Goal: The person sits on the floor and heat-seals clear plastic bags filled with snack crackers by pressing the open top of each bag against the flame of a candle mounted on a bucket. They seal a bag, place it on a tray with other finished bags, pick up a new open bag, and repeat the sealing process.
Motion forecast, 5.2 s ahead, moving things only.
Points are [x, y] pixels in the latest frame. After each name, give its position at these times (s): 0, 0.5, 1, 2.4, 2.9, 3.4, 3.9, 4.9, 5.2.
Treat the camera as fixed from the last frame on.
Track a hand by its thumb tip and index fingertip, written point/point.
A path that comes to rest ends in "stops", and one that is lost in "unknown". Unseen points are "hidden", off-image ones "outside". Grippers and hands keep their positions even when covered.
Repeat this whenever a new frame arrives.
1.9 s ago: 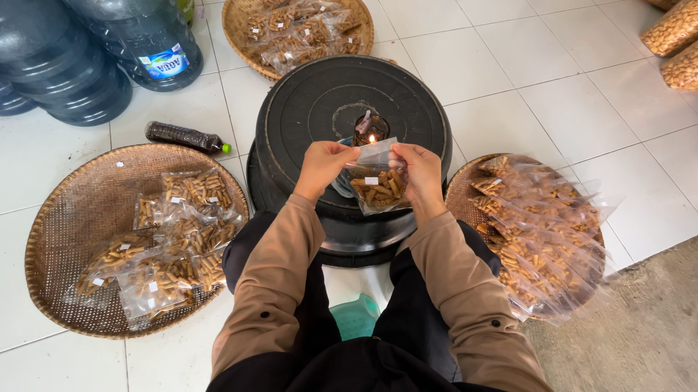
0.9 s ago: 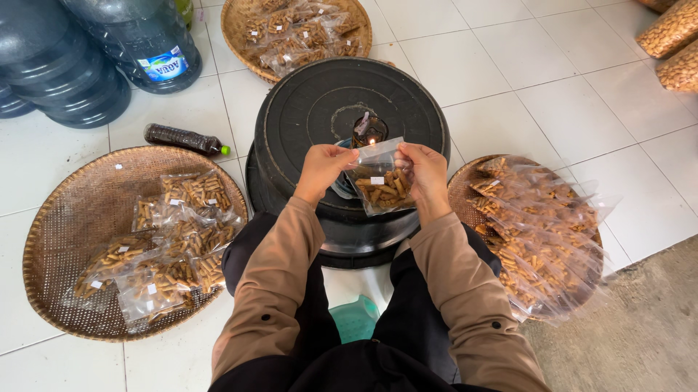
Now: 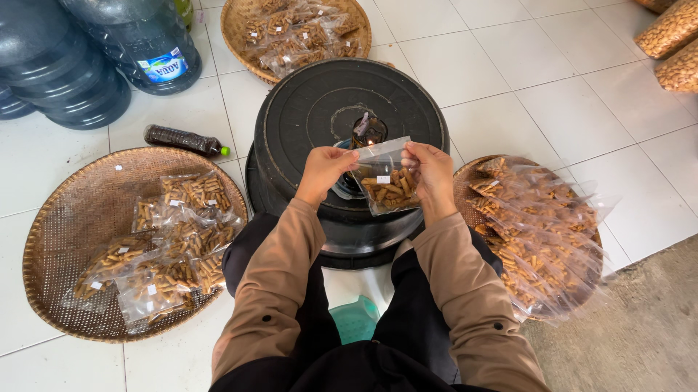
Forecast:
clear plastic bag of snack crackers: [387, 177] [388, 177] [392, 176] [401, 175] stops
left hand: [358, 149]/[358, 153] [357, 149]/[359, 153] [360, 149]/[361, 153] [366, 152]/[368, 154] stops
right hand: [411, 142]/[407, 143] [413, 141]/[409, 142] [417, 140]/[414, 143] [428, 139]/[425, 141] [434, 141]/[430, 142] [439, 142]/[434, 143] [439, 142]/[434, 143] [435, 140]/[431, 142] [434, 139]/[430, 140]

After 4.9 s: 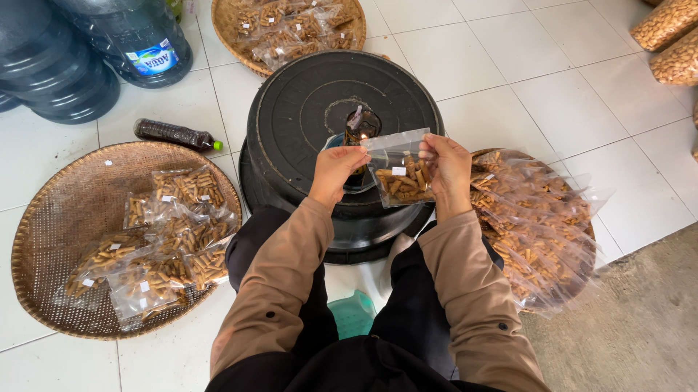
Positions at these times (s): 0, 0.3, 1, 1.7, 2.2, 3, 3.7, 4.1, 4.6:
clear plastic bag of snack crackers: [401, 169] [401, 169] [396, 170] [393, 169] [391, 171] [390, 175] [420, 219] [400, 199] [384, 185]
left hand: [364, 146]/[366, 147] [364, 146]/[366, 146] [358, 146]/[359, 146] [357, 147]/[357, 147] [354, 148]/[358, 149] [360, 155]/[360, 151] [383, 219]/[381, 212] [366, 188]/[363, 189] [353, 170]/[352, 175]
right hand: [430, 134]/[426, 135] [429, 133]/[425, 134] [423, 134]/[419, 135] [418, 133]/[415, 133] [415, 134]/[412, 136] [421, 141]/[416, 140] [476, 189]/[469, 188] [447, 166]/[442, 165] [417, 154]/[412, 153]

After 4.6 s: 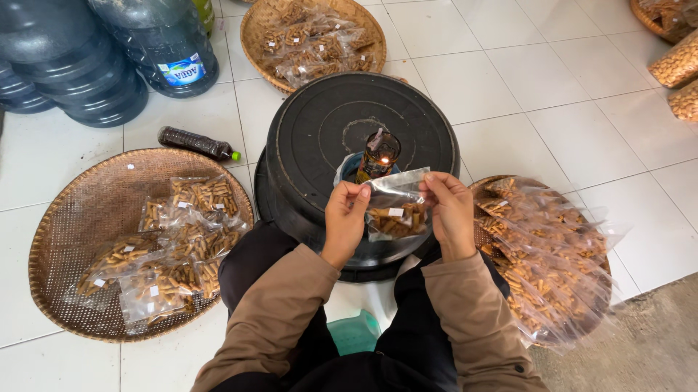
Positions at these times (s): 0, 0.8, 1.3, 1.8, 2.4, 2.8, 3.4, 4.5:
clear plastic bag of snack crackers: [397, 206] [415, 196] [414, 192] [412, 192] [411, 192] [407, 191] [397, 191] [390, 193]
left hand: [367, 190]/[366, 194] [386, 168]/[387, 171] [383, 167]/[384, 170] [380, 167]/[382, 170] [379, 167]/[381, 169] [375, 168]/[376, 172] [365, 170]/[366, 173] [355, 172]/[360, 175]
right hand: [432, 177]/[427, 176] [446, 156]/[442, 159] [445, 153]/[441, 156] [443, 153]/[438, 156] [440, 153]/[438, 156] [435, 152]/[432, 154] [424, 152]/[420, 153] [414, 151]/[410, 152]

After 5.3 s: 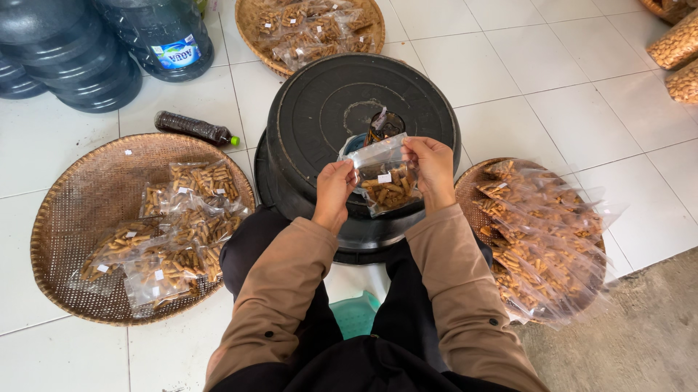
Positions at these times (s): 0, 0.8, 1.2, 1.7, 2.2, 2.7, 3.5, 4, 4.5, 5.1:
clear plastic bag of snack crackers: [384, 176] [379, 178] [376, 180] [369, 181] [358, 177] [362, 210] [366, 194] [377, 198] [383, 195] [387, 189]
left hand: [350, 156]/[353, 161] [345, 158]/[349, 163] [342, 160]/[346, 164] [333, 161]/[337, 164] [322, 163]/[321, 165] [322, 172]/[320, 172] [334, 173]/[331, 175] [368, 180]/[363, 182] [361, 171]/[357, 174] [361, 166]/[358, 168]
right hand: [406, 136]/[404, 137] [402, 139]/[400, 142] [398, 141]/[396, 144] [391, 145]/[390, 149] [395, 164]/[392, 165] [394, 215]/[395, 221] [386, 191]/[399, 183] [379, 184]/[391, 167] [392, 181]/[417, 155] [405, 177]/[417, 151]

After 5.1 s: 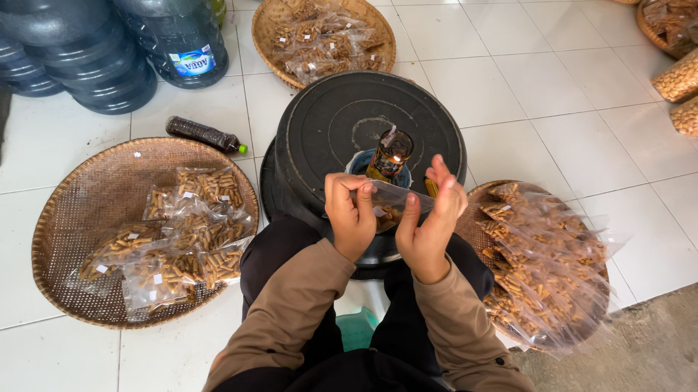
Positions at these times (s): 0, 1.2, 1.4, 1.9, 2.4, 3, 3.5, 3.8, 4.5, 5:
clear plastic bag of snack crackers: [393, 206] [211, 173] hidden hidden hidden [205, 270] stops
clear plastic bag of snack crackers: hidden hidden hidden [526, 316] [529, 314] [507, 284] [416, 269] [402, 249] [405, 268] [391, 300]
left hand: [368, 182]/[364, 184] [151, 162]/[151, 164] unknown
right hand: [412, 195]/[426, 171] [544, 211]/[527, 211] [538, 264]/[529, 272] [518, 311]/[539, 334] [528, 305]/[529, 312] [549, 302]/[539, 303] [477, 246]/[436, 219] [402, 273]/[398, 248] [425, 290]/[421, 245] [432, 278]/[430, 257]

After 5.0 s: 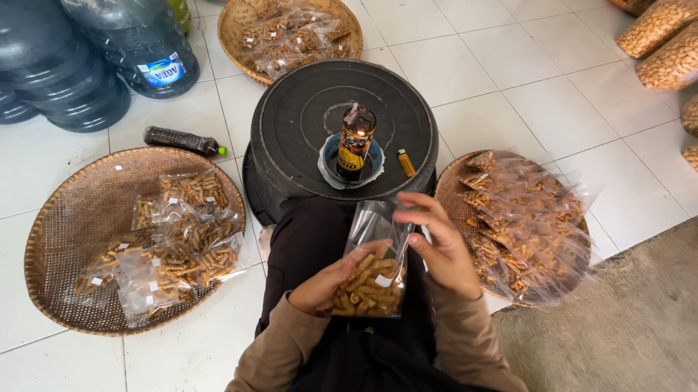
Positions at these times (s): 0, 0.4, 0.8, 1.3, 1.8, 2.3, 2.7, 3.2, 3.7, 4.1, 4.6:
clear plastic bag of snack crackers: [373, 265] [372, 252] [363, 253] [364, 252] [364, 257] [363, 263] [360, 271] [359, 280] [360, 279] [359, 283] [344, 289]
left hand: [349, 254]/[390, 243] [343, 238]/[382, 237] [339, 223]/[344, 222] [342, 227]/[343, 207] [340, 225]/[335, 225] [359, 232]/[357, 225] [361, 236]/[359, 235] [363, 250]/[359, 249] [362, 249]/[361, 248] [360, 255]/[359, 256] [335, 265]/[335, 262]
right hand: [408, 238]/[404, 219] [408, 227]/[407, 204] [399, 215]/[386, 214] [396, 221]/[389, 207] [391, 223]/[393, 218] [384, 228]/[382, 224] [369, 237]/[365, 231] [368, 249]/[365, 245] [369, 247]/[366, 245] [371, 252]/[369, 249] [361, 256]/[361, 256]

